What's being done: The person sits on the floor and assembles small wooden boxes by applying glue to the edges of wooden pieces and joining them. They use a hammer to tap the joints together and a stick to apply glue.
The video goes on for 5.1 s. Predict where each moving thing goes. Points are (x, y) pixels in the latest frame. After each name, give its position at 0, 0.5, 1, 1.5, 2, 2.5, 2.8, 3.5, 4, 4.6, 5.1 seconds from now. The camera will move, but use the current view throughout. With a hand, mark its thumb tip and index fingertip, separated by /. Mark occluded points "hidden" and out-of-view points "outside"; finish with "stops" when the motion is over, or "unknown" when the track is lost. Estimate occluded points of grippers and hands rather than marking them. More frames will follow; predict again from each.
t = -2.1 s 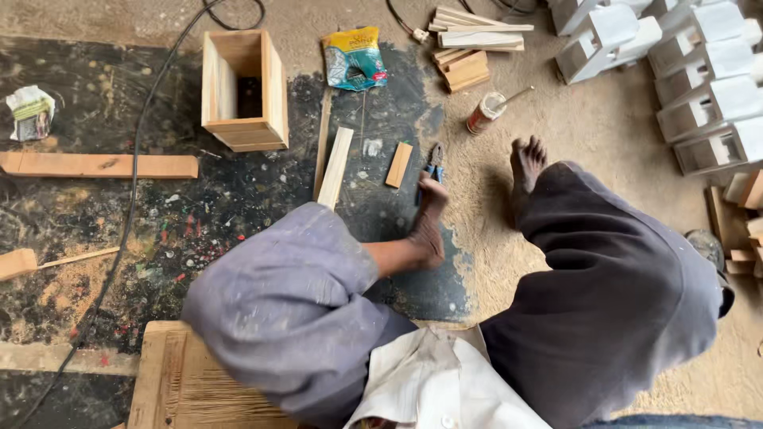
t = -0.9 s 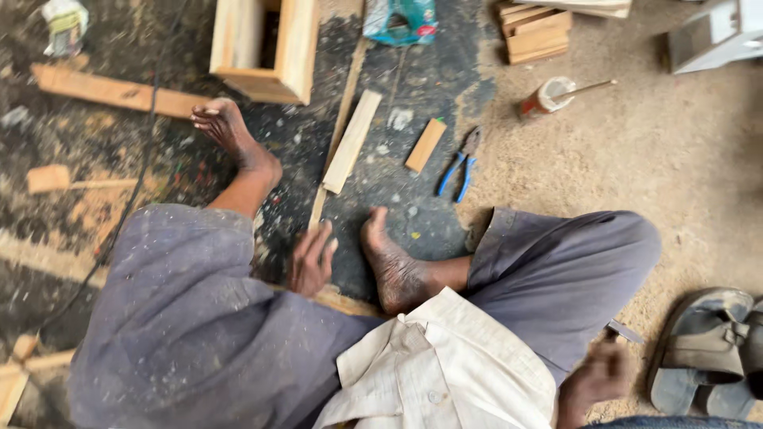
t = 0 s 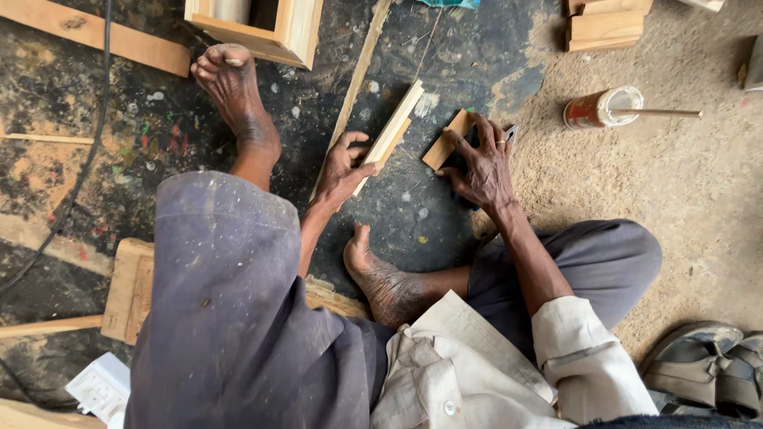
long pale wooden strip: (389, 135) (393, 128) (387, 124) (387, 121) (388, 139) (380, 146) (382, 144) (402, 143) (420, 147) (409, 151) (409, 153)
long tan wooden strip: (384, 131) (392, 124) (394, 123) (397, 121) (399, 135) (392, 140) (392, 140) hidden hidden hidden hidden
short orange-brown wooden piece: (448, 139) (419, 158) (399, 151) (395, 149) (402, 158) (402, 158) (402, 158) (397, 161) (384, 159) (358, 145) (357, 142)
left hand: (376, 168)/(365, 139) (373, 166)/(370, 143) (397, 175)/(373, 133) (388, 172)/(378, 135) (386, 185)/(353, 138) (367, 188)/(331, 160) (367, 188)/(330, 159) (381, 174)/(374, 142) (366, 182)/(363, 140) (355, 168)/(345, 136) (352, 166)/(342, 132)
right hand: (441, 174)/(447, 137) (450, 156)/(433, 144) (433, 140)/(424, 126) (417, 146)/(420, 126) (437, 153)/(462, 96) (428, 155)/(453, 98) (425, 158)/(456, 102) (414, 157)/(399, 129) (421, 259)/(409, 219) outside outside

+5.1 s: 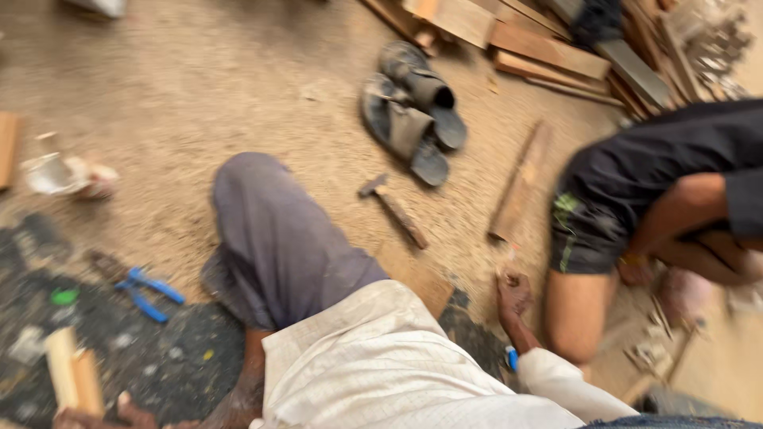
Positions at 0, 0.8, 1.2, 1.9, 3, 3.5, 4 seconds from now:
long pale wooden strip: (63, 372) (88, 332) (96, 334) (97, 322) (59, 359) (112, 331) (117, 328)
short orange-brown wooden piece: (88, 381) (116, 333) (123, 333) (120, 319) (88, 362) (129, 339) (134, 337)
short orange-brown wooden piece: hidden (101, 336) (109, 335) (111, 321) hidden hidden (126, 338)
pen with red end: hidden (222, 196) (116, 239) (138, 250) (122, 322) (135, 303) (129, 294)
left hand: (123, 384)/(62, 405) (126, 357)/(78, 365) (134, 354)/(88, 372) (129, 327)/(85, 340) (98, 371)/(93, 347) (143, 344)/(92, 356) (142, 346)/(98, 355)
right hand: (492, 267)/(502, 264) (224, 215)/(218, 160) (129, 251)/(128, 251) (130, 253)/(123, 255) (110, 350)/(77, 336) (126, 308)/(108, 325) (109, 331)/(112, 325)

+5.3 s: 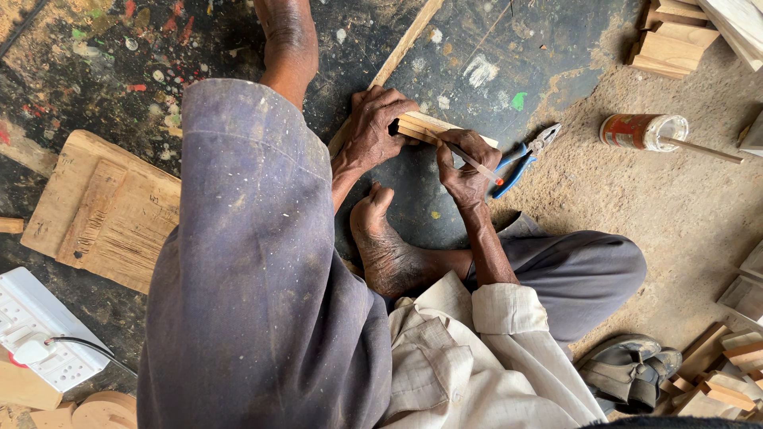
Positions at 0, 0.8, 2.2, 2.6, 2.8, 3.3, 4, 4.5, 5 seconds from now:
long pale wooden strip: (444, 127) (446, 129) (447, 129) (446, 129) (440, 132) (395, 114) (419, 125) (393, 79) (392, 84)
long tan wooden strip: (441, 131) (443, 132) (444, 133) (446, 133) (452, 137) (411, 128) (436, 135) (403, 87) (403, 94)
short orange-brown wooden piece: (422, 136) (422, 137) (424, 138) (429, 140) (436, 144) (411, 144) (431, 146) (393, 101) (397, 114)
short orange-brown wooden piece: (423, 131) (423, 132) (425, 132) (430, 134) (423, 134) (408, 134) (428, 138) (391, 94) (393, 106)
pen with red end: (472, 162) (476, 167) (476, 174) (495, 178) (575, 218) (547, 335) hidden hidden hidden
left hand: (409, 136)/(419, 107) (409, 137)/(418, 108) (412, 140)/(419, 109) (411, 141)/(418, 108) (398, 145)/(407, 112) (362, 133)/(362, 108) (388, 140)/(391, 107) (358, 103)/(356, 67) (344, 98)/(351, 82)
right hand: (444, 143)/(441, 136) (449, 147)/(446, 143) (454, 158)/(452, 150) (474, 159)/(470, 152) (558, 194)/(560, 188) (575, 323)/(594, 308) (615, 285)/(634, 277) (490, 177)/(493, 151) (485, 177)/(505, 151)

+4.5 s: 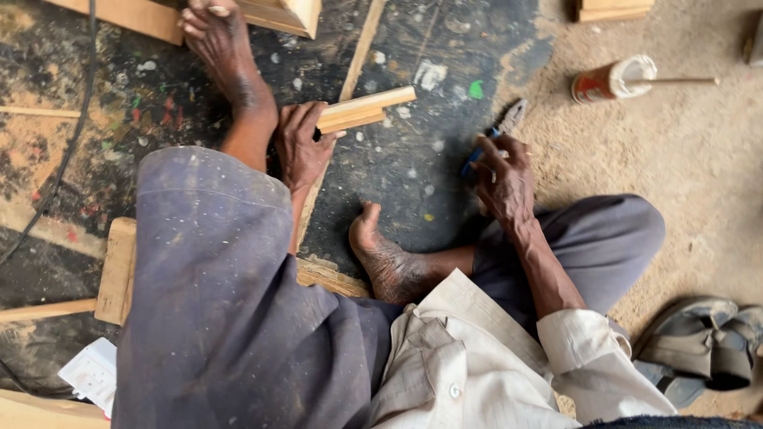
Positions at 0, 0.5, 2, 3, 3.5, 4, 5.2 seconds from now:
long pale wooden strip: (364, 102) (365, 107) (400, 118) (400, 118) (400, 118) (393, 119) (394, 122)
long tan wooden strip: (365, 107) (368, 113) (348, 84) stops
hammer with wooden handle: (623, 363) (623, 363) (623, 363) (623, 363) (604, 348) (726, 295) (518, 129)
left hand: (338, 133)/(326, 103) (325, 132)/(327, 116) (328, 192)/(333, 169) (417, 21)/(418, 2) (417, 32)/(421, 15) (449, 92)/(462, 83) (450, 103)/(450, 81)
right hand: (482, 166)/(476, 140) (477, 167)/(490, 138) (469, 162)/(484, 130) (600, 309)/(639, 310) (560, 345)/(598, 348) (589, 268)/(646, 272) (483, 148)/(506, 116)

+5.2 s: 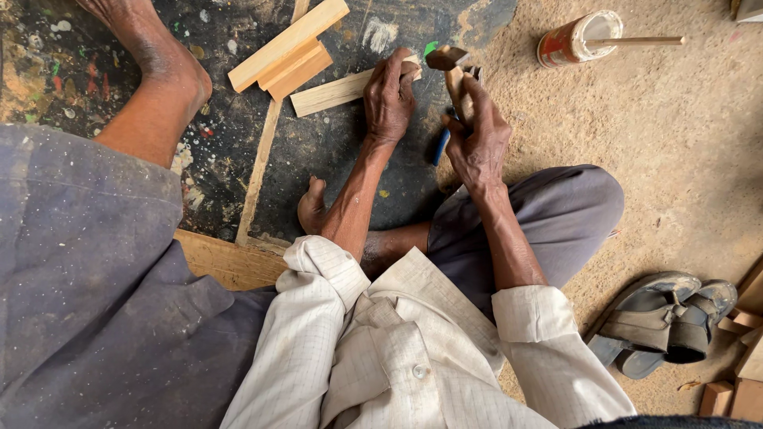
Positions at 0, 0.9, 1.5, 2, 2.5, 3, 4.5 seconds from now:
hammer with wooden handle: (458, 91) (454, 87) (432, 91) (435, 87) (440, 86) (428, 87) (493, 118)
left hand: (413, 64)/(410, 38) (409, 66)/(411, 35) (417, 71)/(421, 63) (414, 70)/(420, 65) (413, 67)/(425, 48) (421, 70)/(426, 47) (392, 85)/(410, 55)
right hand: (447, 115)/(468, 78) (458, 112)/(475, 72) (446, 114)/(454, 76) (450, 115)/(452, 76) (455, 110)/(462, 72) (452, 110)/(457, 72) (485, 128)/(495, 100)

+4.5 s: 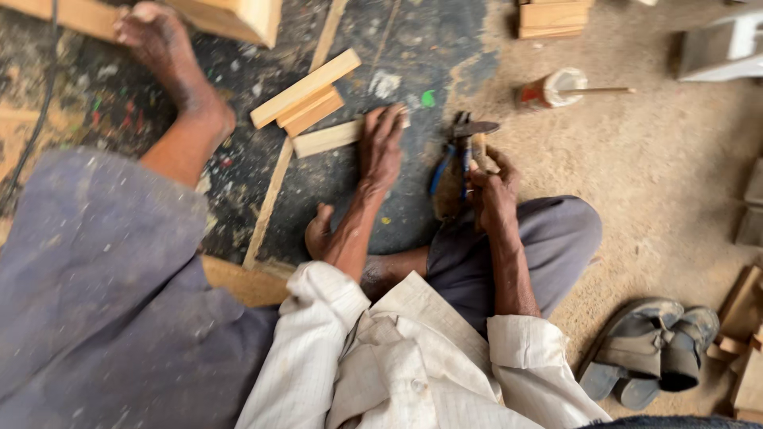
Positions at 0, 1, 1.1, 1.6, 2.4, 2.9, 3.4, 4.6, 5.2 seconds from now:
long pale wooden strip: (349, 133) (328, 141) stops
short orange-brown wooden piece: (314, 113) (314, 113) (314, 113) (319, 106) (380, 88) (424, 121) (415, 124) (420, 123) (399, 150)
hammer with wooden handle: (479, 157) (514, 154) (513, 155) (506, 155) (504, 177) stops
thin wooden glue stick: (597, 91) (597, 91) (597, 91) (597, 91) (597, 91) (593, 95) (595, 100) (631, 129) (642, 107)
left hand: (390, 131)/(406, 106) (345, 112)/(350, 96) (322, 114)/(323, 93) (315, 122)/(309, 92) (380, 89)/(379, 66) (428, 122)/(420, 82) (419, 138)/(420, 109) (416, 132)/(427, 102) (551, 145)/(544, 70)
right hand: (473, 169)/(482, 145) (491, 168)/(507, 148) (490, 170)/(506, 149) (486, 165)/(506, 147) (590, 131)/(615, 120) (586, 103)/(619, 85) (579, 96)/(579, 98) (632, 132)/(629, 130) (641, 115)/(637, 122)

